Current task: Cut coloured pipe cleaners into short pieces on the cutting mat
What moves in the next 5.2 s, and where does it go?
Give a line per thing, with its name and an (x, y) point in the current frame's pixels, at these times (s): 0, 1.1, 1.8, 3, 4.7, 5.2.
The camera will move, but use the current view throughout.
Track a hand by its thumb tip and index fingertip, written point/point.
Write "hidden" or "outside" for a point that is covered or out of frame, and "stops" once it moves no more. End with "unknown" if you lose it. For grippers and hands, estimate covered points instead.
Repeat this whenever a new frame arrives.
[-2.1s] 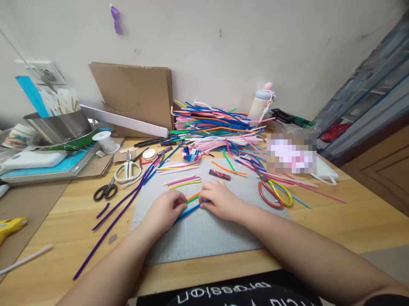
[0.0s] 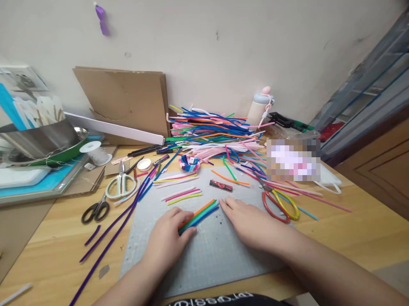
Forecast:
orange pipe cleaner piece: (197, 213) (196, 217) (195, 217) (188, 222) stops
green pipe cleaner piece: (199, 216) (198, 220) (197, 220) (191, 225) stops
light blue pipe cleaner piece: (201, 218) (199, 221) (198, 221) (192, 227) stops
dark blue pipe cleaner piece: (202, 219) (200, 223) (199, 223) (192, 230) stops
red and black lighter: (221, 185) (221, 185) (217, 191) (220, 194) stops
left hand: (194, 229)/(196, 218) (195, 231)/(195, 218) (192, 231)/(194, 229) (150, 211)/(147, 205) (161, 213)/(158, 207) (161, 208)/(158, 202)
right hand: (240, 217)/(219, 204) (227, 199)/(223, 201) (223, 186)/(222, 184) unknown

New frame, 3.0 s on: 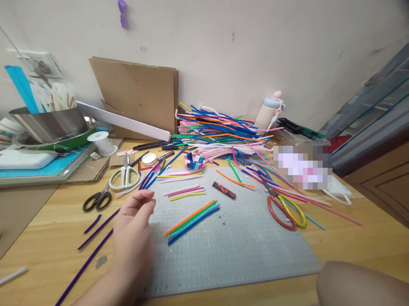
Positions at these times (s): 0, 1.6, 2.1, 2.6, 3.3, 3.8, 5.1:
yellow pipe cleaner piece: (187, 196) (187, 196) (187, 196) (187, 196) (191, 198) (188, 205) (192, 224)
magenta pipe cleaner piece: (185, 191) (185, 191) (185, 191) (185, 191) (191, 193) hidden (190, 207)
pale pinkish-white pipe cleaner piece: (181, 190) (181, 190) (181, 190) hidden hidden hidden (193, 206)
left hand: (154, 201)/(151, 195) (165, 205)/(161, 198) (164, 200)/(162, 194) (178, 199)/(182, 191) (181, 197)/(182, 199) (182, 200)/(186, 203) (190, 205)/(184, 219)

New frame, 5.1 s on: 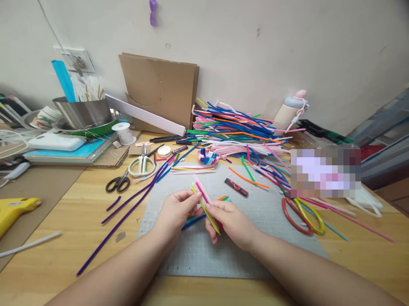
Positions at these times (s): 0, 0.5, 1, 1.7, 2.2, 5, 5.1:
yellow pipe cleaner piece: (206, 211) (204, 211) (204, 215) (205, 213) (207, 212) (197, 187) (197, 187)
magenta pipe cleaner piece: (204, 196) (200, 196) (203, 200) (202, 192) (197, 192) (194, 185) (194, 185)
pale pinkish-white pipe cleaner piece: (207, 195) (204, 194) (206, 200) (205, 193) (193, 193) stops
right hand: (205, 204)/(201, 218) (204, 206)/(198, 220) (203, 214)/(206, 231) (203, 207)/(202, 219) (203, 204)/(202, 217) (217, 184)/(213, 192) (216, 185)/(213, 192)

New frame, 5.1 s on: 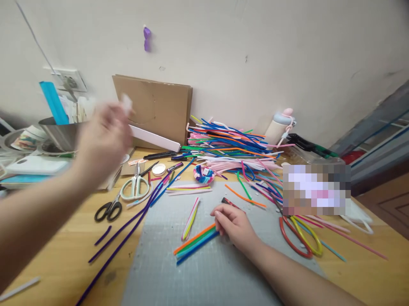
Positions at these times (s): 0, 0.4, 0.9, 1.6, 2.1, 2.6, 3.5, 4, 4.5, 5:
pale pinkish-white pipe cleaner piece: (188, 219) (203, 218) (223, 217) (233, 224) (227, 219) (222, 216) stops
translucent glue stick: hidden hidden (188, 197) (181, 254) (188, 240) (202, 241) (206, 233) stops
right hand: (214, 211)/(211, 218) (216, 213)/(212, 217) (213, 219)/(208, 217) (222, 220)/(215, 218) (226, 220)/(222, 220) (224, 216)/(226, 217) (223, 217)/(224, 217) stops

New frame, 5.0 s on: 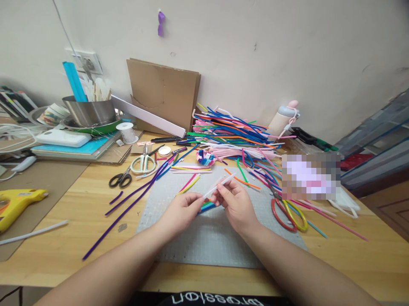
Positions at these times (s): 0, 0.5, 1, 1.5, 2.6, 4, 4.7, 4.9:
pale pinkish-white pipe cleaner piece: (219, 185) (217, 187) (216, 187) (215, 196) (210, 216) (204, 204) (201, 198) (204, 207)
translucent glue stick: (205, 196) (204, 197) (204, 197) (205, 198) (219, 213) (202, 203) (207, 194) (211, 197)
left hand: (207, 199)/(211, 207) (203, 201)/(202, 214) (203, 203)/(204, 211) (200, 206)/(199, 214) (208, 221)/(211, 232) (196, 206)/(193, 213) (198, 204)/(193, 216) (197, 211)/(193, 220)
right hand: (218, 185)/(219, 187) (216, 186)/(217, 189) (216, 187)/(217, 189) (227, 197)/(225, 192) (213, 206)/(208, 210) (213, 204)/(208, 206) (211, 203)/(209, 206) (211, 206)/(210, 210)

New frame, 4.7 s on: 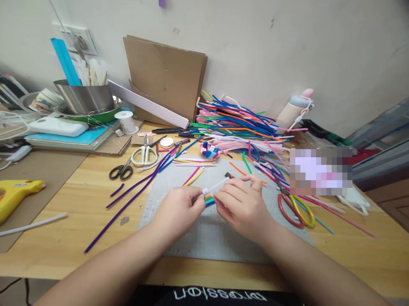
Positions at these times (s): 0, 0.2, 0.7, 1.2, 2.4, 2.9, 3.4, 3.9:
yellow pipe cleaner piece: (196, 178) (196, 178) (196, 178) (196, 178) (196, 178) (196, 178) (195, 178) (208, 172)
pale pinkish-white pipe cleaner piece: (206, 192) (210, 202) (223, 207) (213, 192) (213, 194) (227, 176) (216, 176) (215, 177)
translucent glue stick: (213, 188) (217, 192) (231, 205) (216, 188) (220, 187) hidden hidden hidden
left hand: (203, 198)/(198, 211) (202, 206)/(198, 214) (216, 211)/(222, 220) (212, 196)/(215, 207) (213, 199)/(221, 204) (203, 192)/(200, 205) (187, 186)/(185, 187) (199, 182)/(190, 189)
right hand: (218, 198)/(215, 201) (217, 200)/(216, 205) (225, 200)/(224, 204) (220, 195)/(218, 197) (217, 191)/(214, 191) (228, 173)/(226, 173) (219, 175)/(217, 167) (218, 183)/(212, 174)

